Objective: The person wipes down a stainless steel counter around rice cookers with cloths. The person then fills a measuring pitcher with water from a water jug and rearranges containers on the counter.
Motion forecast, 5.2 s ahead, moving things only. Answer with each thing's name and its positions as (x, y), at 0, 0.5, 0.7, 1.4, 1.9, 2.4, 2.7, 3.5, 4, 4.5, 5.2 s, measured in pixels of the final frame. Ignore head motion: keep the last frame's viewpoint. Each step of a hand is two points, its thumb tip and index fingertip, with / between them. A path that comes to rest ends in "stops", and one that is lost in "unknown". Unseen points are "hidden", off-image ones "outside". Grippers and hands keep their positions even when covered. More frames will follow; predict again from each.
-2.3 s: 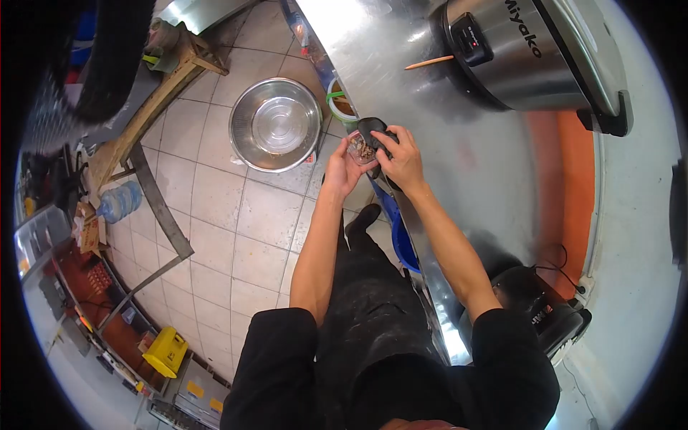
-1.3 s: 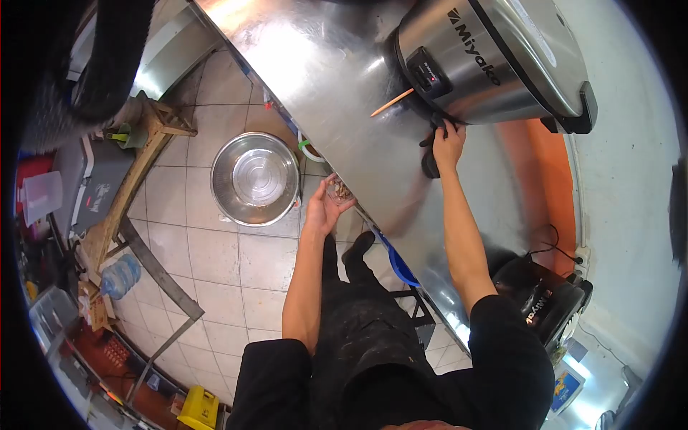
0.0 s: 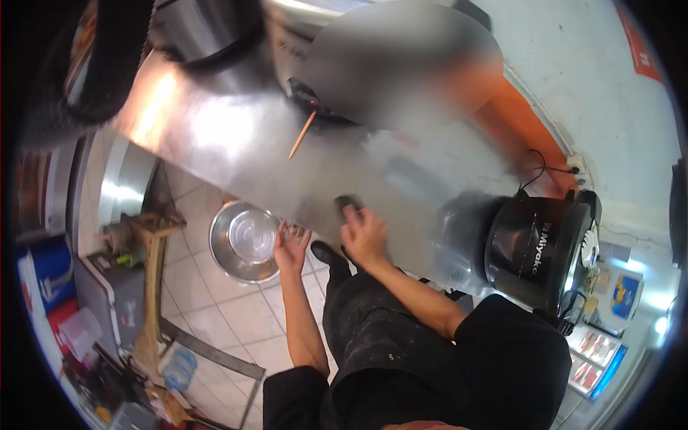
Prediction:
small clear plastic container: (294, 232) (283, 253) (290, 251) (339, 192) (361, 199) (346, 282) (313, 357) outside outside outside (168, 428)
black cleaning cloth: (349, 210) (474, 92) (406, 149) (489, 157) (449, 155) (390, 214) (454, 294) (262, 342) (194, 343) (176, 402) (173, 409)
left hand: (276, 231)/(285, 219) (263, 263)/(264, 249) (270, 262)/(272, 246) (314, 199)/(321, 182) (334, 202)/(345, 185) (315, 288)/(326, 270) (288, 358)/(293, 339) outside outside outside (170, 426)/(170, 425)
right hand: (353, 224)/(356, 205) (463, 98)/(469, 94) (410, 151)/(420, 143) (483, 160)/(487, 159) (451, 165)/(450, 159) (394, 231)/(391, 224) (446, 295)/(455, 286) (319, 323)/(321, 314) (187, 349)/(188, 341) (171, 405)/(171, 400) (168, 405)/(171, 404)

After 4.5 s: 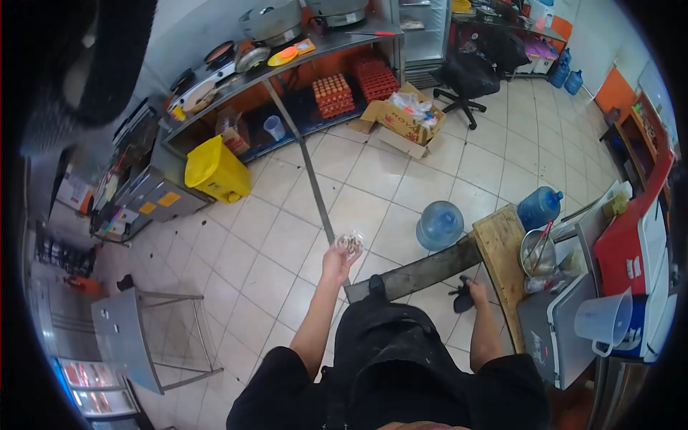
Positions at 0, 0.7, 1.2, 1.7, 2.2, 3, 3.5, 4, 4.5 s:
small clear plastic container: (349, 245) (400, 100) (406, 87) (423, 115) (446, 157) (515, 314) (573, 355) (580, 350) hidden
black cleaning cloth: (462, 297) (449, 237) (440, 183) (393, 150) (309, 188) (343, 356) (393, 402) outside (459, 283)
left hand: (348, 250)/(348, 234) (397, 103)/(397, 102) (406, 94)/(408, 94) (424, 95)/(424, 96) (450, 161)/(447, 164) (515, 307)/(515, 306) (572, 351)/(569, 347) (479, 334)/(476, 317) (468, 272)/(463, 271)
right hand: (467, 282)/(467, 283) (457, 230)/(451, 234) (453, 180)/(449, 189) (409, 152)/(404, 163) (316, 191)/(309, 193) (344, 369)/(341, 365) (338, 416)/(335, 410) outside (543, 323)/(547, 319)

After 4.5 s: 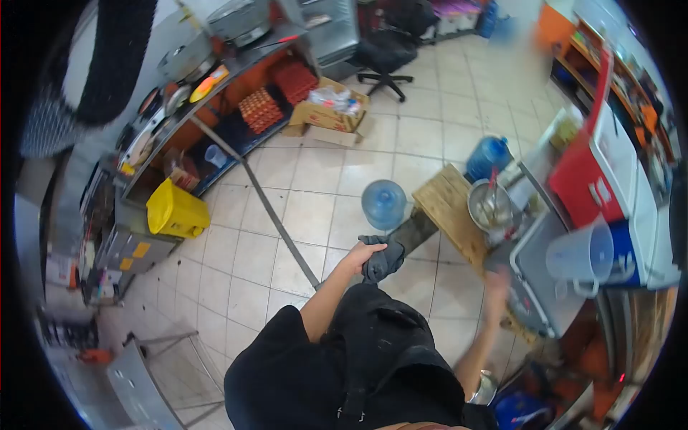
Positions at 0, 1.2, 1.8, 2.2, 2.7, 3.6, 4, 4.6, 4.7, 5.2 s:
black cleaning cloth: (382, 258) hidden (360, 221) (333, 217) (311, 216) (282, 211) (283, 210) (299, 211) (303, 210) (332, 211)
clear measuring pitcher: (581, 255) (555, 199) (359, 181) (330, 203) (333, 212) (301, 206) (302, 204) (320, 205) (324, 204) (335, 207)
large blue water jug: (384, 204) (384, 204) (384, 204) (384, 204) (375, 204) (344, 209) (346, 209) (352, 198) (355, 198) (378, 205)
left hand: (386, 246)/(386, 245) (485, 235)/(475, 238) (359, 195)/(365, 197) (335, 205)/(336, 209) (323, 212)/(324, 216) (293, 209)/(292, 213) (295, 207)/(292, 212) (311, 206)/(310, 211) (316, 205)/(315, 210) (333, 206)/(334, 209)
right hand: (494, 279)/(501, 273) (584, 197)/(589, 191) (376, 204)/(382, 194) (387, 207)/(398, 189) (362, 202)/(361, 194) (305, 203)/(306, 200) (307, 202)/(308, 199) (326, 194)/(325, 188) (333, 193)/(332, 187) (373, 206)/(368, 198)

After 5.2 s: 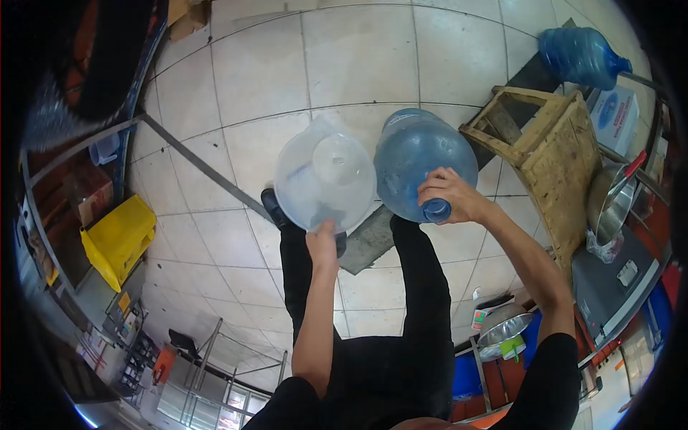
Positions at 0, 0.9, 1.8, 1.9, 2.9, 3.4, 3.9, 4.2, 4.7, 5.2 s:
black cleaning cloth: (331, 231) outside outside outside (511, 425) stops
clear measuring pitcher: (325, 178) (474, 404) outside outside outside stops
large blue water jug: (424, 163) (446, 178) stops
left hand: (330, 219)/(334, 219) outside outside outside (517, 425)/(516, 422) stops
right hand: (437, 220)/(423, 203) outside outside outside outside outside stops

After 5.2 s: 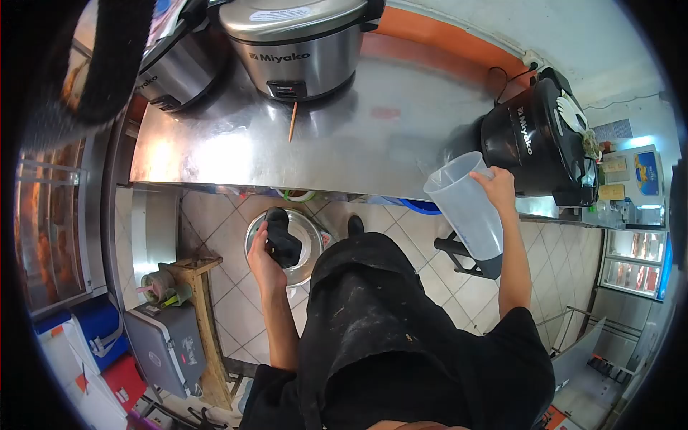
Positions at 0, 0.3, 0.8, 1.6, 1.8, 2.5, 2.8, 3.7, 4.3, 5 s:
black cleaning cloth: (282, 240) (279, 241) (283, 237) (375, 110) (369, 101) (410, 74) (378, 80) (392, 62) (409, 66) (468, 78)
clear measuring pitcher: (464, 203) (468, 203) (361, 146) (268, 133) stops
left hand: (263, 232)/(267, 221) (259, 235)/(263, 224) (299, 249)/(301, 242) (355, 93)/(357, 84) (354, 94)/(350, 85) (341, 182)/(335, 172) (340, 146)/(334, 140) (349, 140)/(333, 137) stops
right hand: (473, 174)/(492, 182) (489, 173)/(501, 182) (417, 163)/(421, 162) (361, 120)/(360, 104) (345, 107)/(345, 94) (398, 72)/(399, 61) (366, 86)/(361, 72) (381, 56)/(391, 47) (409, 57)/(416, 52) (458, 66)/(472, 66)

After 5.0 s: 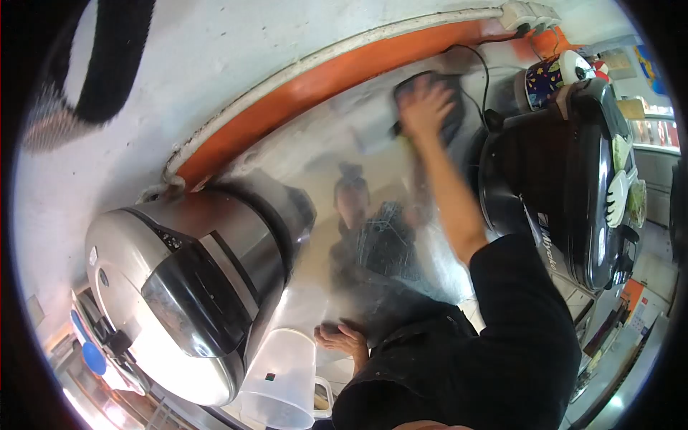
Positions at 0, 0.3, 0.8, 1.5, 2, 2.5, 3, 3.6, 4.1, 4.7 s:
black cleaning cloth: (429, 107) (427, 123) (451, 149) (400, 244) (456, 272) (496, 271) (399, 232) (334, 152) (447, 82) (445, 78)
left hand: (341, 324)/(322, 326) (342, 326)/(322, 326) (342, 326)/(322, 327) (339, 340)/(320, 334) (350, 414)/(341, 409) (355, 405)/(354, 399) outside/(335, 413) (313, 353)/(314, 338) unknown
right hand: (403, 94)/(423, 78) (402, 130)/(413, 112) (426, 144)/(445, 125) (383, 256)/(374, 240) (429, 269)/(447, 252) (485, 262)/(499, 249) (367, 248)/(371, 225) (306, 164)/(307, 139) (412, 75)/(426, 66) (434, 62)/(452, 59)

